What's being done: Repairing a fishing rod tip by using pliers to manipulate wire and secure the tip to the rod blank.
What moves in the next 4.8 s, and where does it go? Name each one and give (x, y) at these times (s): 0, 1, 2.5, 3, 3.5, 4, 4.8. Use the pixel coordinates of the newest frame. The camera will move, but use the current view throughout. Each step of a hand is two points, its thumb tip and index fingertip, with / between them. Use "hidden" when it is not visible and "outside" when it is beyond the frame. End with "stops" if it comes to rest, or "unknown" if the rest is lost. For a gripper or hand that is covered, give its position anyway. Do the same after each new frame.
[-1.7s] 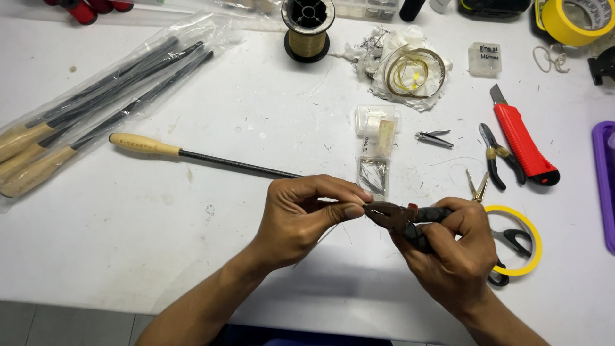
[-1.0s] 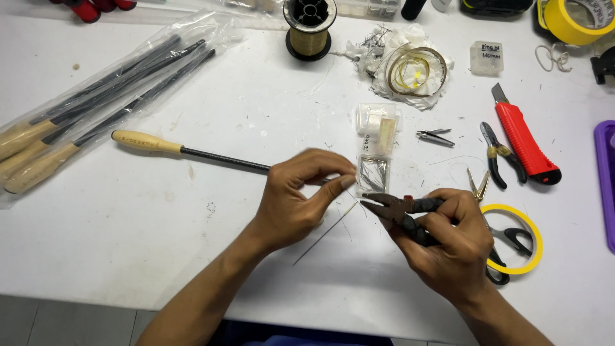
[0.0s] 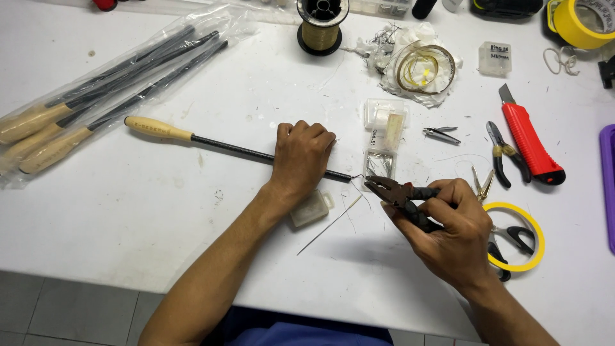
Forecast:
black-handled combination pliers: (404, 197) (388, 203) (375, 206) stops
long thin needle: (330, 225) hidden (310, 225) (341, 243) (337, 193) (341, 185) (353, 185)
left hand: (326, 140)/(327, 145) (326, 213)/(339, 218) (338, 229)/(348, 235) (356, 243)/(356, 238) (351, 177)/(350, 179) (349, 171)/(348, 172) (356, 179)/(357, 179)
right hand: (391, 203)/(417, 217) (383, 218)/(412, 220) (383, 223)/(396, 213) (387, 205)/(392, 199) (383, 176)/(386, 169) (377, 175)/(378, 176) (388, 164)/(392, 166)

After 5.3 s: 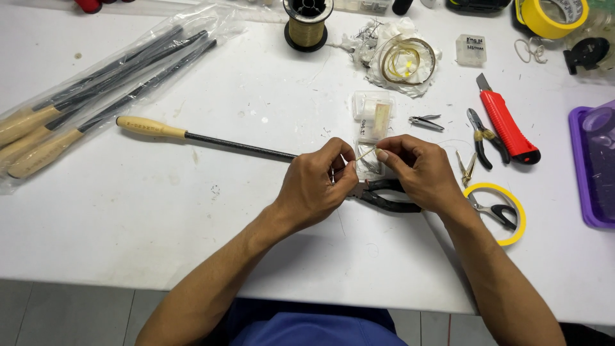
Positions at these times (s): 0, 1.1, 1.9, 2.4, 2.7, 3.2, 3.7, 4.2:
long thin needle: (352, 162) (355, 166) (352, 164) (361, 163) (369, 171) (374, 173) (378, 173) hidden
left hand: (351, 163)/(352, 164) (354, 166)/(353, 167) (360, 161)/(366, 155) (366, 165)/(374, 150) (373, 172)/(385, 162) (372, 174)/(382, 165) (375, 181)/(380, 168) (377, 180)/(387, 164)
right hand: (379, 152)/(378, 148) (383, 148)/(382, 141) (400, 155)/(400, 142) (401, 170)/(399, 166) (402, 170)/(398, 166) (397, 175)/(395, 165) (398, 178)/(397, 168) (396, 179)/(401, 174)

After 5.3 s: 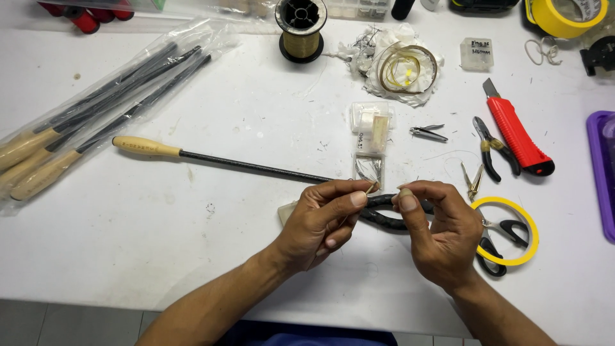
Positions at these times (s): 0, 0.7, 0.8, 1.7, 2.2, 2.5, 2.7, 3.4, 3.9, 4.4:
open clear parts box with labeled lid: (371, 155) (371, 155) (371, 155) (371, 155) (371, 155) (371, 155) (371, 155) (382, 144) stops
left hand: (360, 198)/(373, 186) (370, 212)/(379, 198) (370, 217)/(386, 206) (365, 213)/(383, 201) (371, 219)/(385, 208) (344, 187)/(354, 173) (336, 176)/(344, 161) (340, 182)/(350, 167) (340, 182)/(349, 165) (337, 178)/(343, 165)
right hand: (406, 195)/(405, 191) (400, 213)/(391, 186) (394, 220)/(389, 194) (395, 209)/(383, 206) (394, 212)/(390, 217) (375, 199)/(373, 193) (366, 214)/(369, 191) (358, 217)/(369, 183) (370, 222)/(373, 194) (369, 218)/(380, 195)

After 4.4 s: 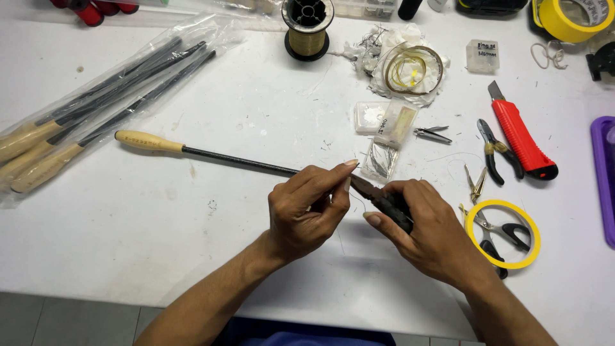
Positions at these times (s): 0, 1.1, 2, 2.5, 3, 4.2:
black-handled combination pliers: (382, 200) (400, 208) (405, 212) (394, 207) (387, 221) (388, 217)
long thin needle: hidden hidden hidden (356, 204) (326, 169) hidden
left hand: (344, 177)/(351, 164) (349, 197)/(356, 187) (349, 200)/(364, 191) (345, 186)/(354, 188) (346, 194)/(358, 195) (344, 190)/(350, 192)
right hand: (373, 218)/(385, 195) (388, 229)/(404, 229) (400, 217)/(436, 234) (396, 206)/(432, 231) (380, 240)/(418, 250) (384, 234)/(415, 247)

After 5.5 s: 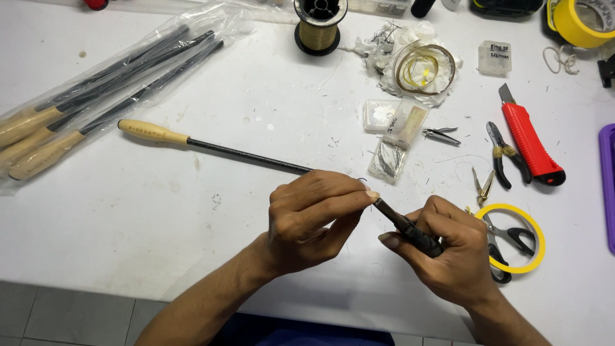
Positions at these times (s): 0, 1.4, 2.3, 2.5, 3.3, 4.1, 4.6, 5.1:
black-handled combination pliers: (404, 225) (418, 207) (365, 238) (363, 242) (372, 223) (410, 200) (401, 212) (400, 220)
small translucent plastic case: hidden (326, 209) (318, 215) (315, 221) hidden hidden (315, 234) (315, 234)
left hand: (359, 191)/(372, 197) (326, 232)/(319, 199) (329, 191)/(345, 204) (331, 197)/(340, 216) (338, 184)/(328, 185) (368, 189)/(350, 179) (373, 195)/(372, 174) (366, 199)/(369, 191)
right hand: (383, 236)/(417, 246) (435, 216)/(412, 224) (366, 242)/(362, 246) (364, 247)/(362, 250) (362, 226)/(367, 239) (393, 215)/(436, 231) (384, 224)/(416, 243) (379, 234)/(417, 251)

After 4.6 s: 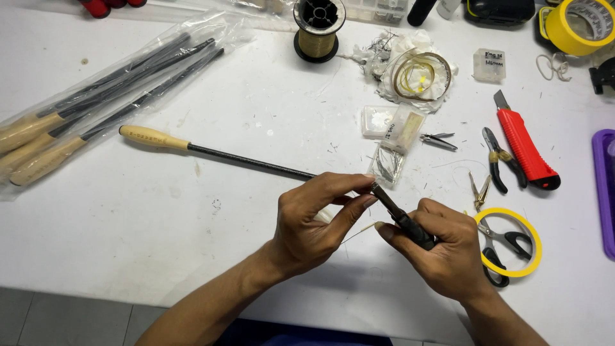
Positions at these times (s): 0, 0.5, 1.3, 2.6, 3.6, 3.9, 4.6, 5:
black-handled combination pliers: (400, 216) (398, 224) (409, 216) (410, 202) (395, 203) (387, 208) (402, 206) (402, 208)
left hand: (372, 199)/(371, 179) (365, 203)/(367, 196) (366, 204)/(369, 197) (320, 150)/(324, 150) (318, 144)/(324, 134) (333, 156)/(332, 150) (343, 170)/(336, 170) (310, 181)/(312, 171)
right hand: (382, 228)/(414, 246) (377, 238)/(415, 254) (406, 202)/(433, 246) (394, 212)/(422, 230) (386, 216)/(420, 228) (384, 226)/(410, 228) (424, 227)/(414, 211) (413, 211)/(420, 198)

